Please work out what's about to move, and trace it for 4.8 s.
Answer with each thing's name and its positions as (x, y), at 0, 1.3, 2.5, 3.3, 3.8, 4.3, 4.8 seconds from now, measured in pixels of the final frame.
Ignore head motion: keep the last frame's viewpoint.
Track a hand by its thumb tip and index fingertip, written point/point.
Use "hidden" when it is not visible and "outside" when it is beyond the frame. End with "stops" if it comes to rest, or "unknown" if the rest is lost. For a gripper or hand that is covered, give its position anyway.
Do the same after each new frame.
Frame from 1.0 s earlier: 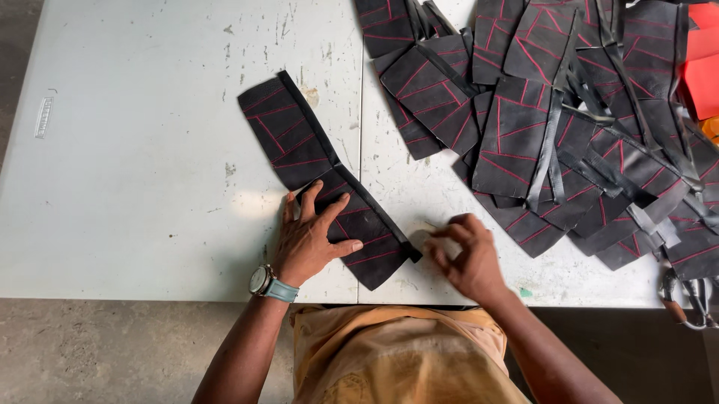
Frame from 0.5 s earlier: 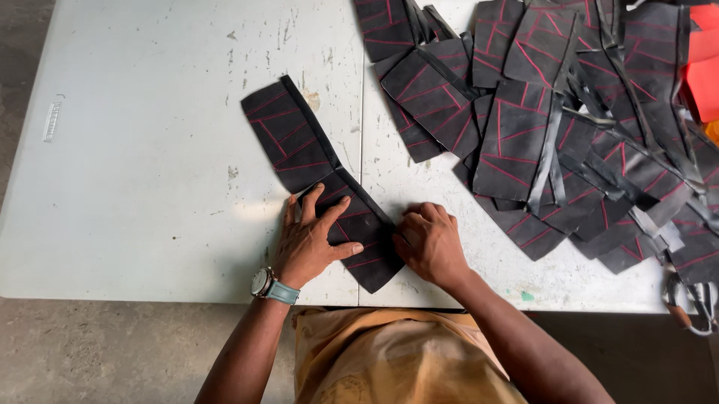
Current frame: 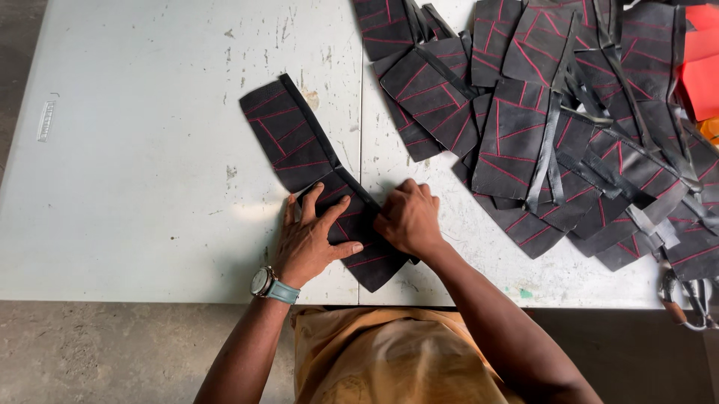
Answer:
black red-stitched panel with red lining: (324, 182) (343, 190) (352, 219) (484, 80) (489, 74) (478, 83) (541, 71)
small jar of amber glue: hidden hidden outside outside outside outside (611, 169)
left hand: (360, 248)/(346, 198) (355, 214)/(311, 149) (376, 257)/(338, 203) (436, 67)/(467, 42) (451, 111)/(453, 82) (497, 205)/(504, 141) (530, 238)/(532, 142)
right hand: (381, 224)/(389, 216) (365, 232)/(364, 198) (430, 321)/(414, 299) (508, 237)/(512, 201) outside outside (594, 200)/(583, 154)

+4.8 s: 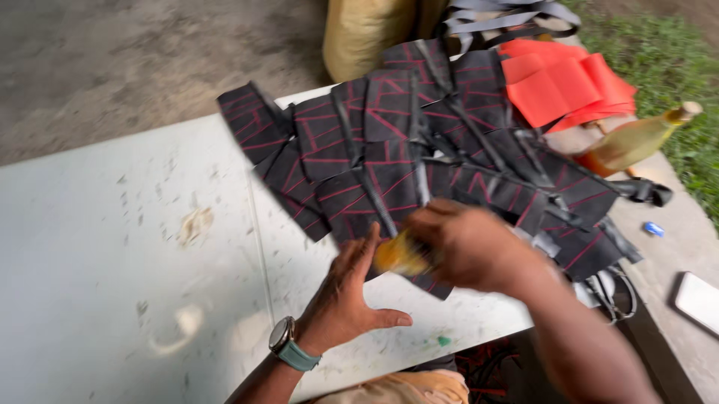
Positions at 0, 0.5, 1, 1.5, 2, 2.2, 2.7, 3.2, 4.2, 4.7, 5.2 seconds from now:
black red-stitched panel with red lining: (343, 177) (331, 178) (318, 230) (354, 215) (350, 223) (340, 233) (330, 220) (157, 216) (153, 277) stops
small jar of amber glue: (402, 255) (303, 333) (298, 339) stops
black red-stitched panel with red lining: (390, 151) (390, 151) (390, 151) (371, 146) (344, 136) (333, 155) (347, 158) (347, 158) (370, 163) (364, 159) (465, 125)
black red-stitched panel with red lining: (349, 218) (349, 218) (349, 218) (349, 218) (349, 218) (349, 218) (349, 218) (349, 218) (350, 214) (364, 229) (367, 220)
left hand: (397, 313)/(366, 230) (333, 347)/(313, 317) (267, 192)/(235, 168) (286, 179)/(270, 166) (327, 219)/(331, 173) (315, 219)/(307, 201) (289, 207)/(300, 176) (138, 277)/(156, 233) (307, 187)/(285, 162) (310, 188)/(300, 175) (311, 176)/(301, 154)
right hand: (429, 265)/(404, 231) (341, 213)/(365, 175) (348, 242)/(346, 201) (378, 189)/(415, 151) (365, 174)/(368, 125) (373, 187)/(354, 145) (354, 247)/(337, 203) (316, 184)/(317, 117) (368, 149)/(382, 133) (350, 133)/(367, 124) (502, 141)/(500, 85)

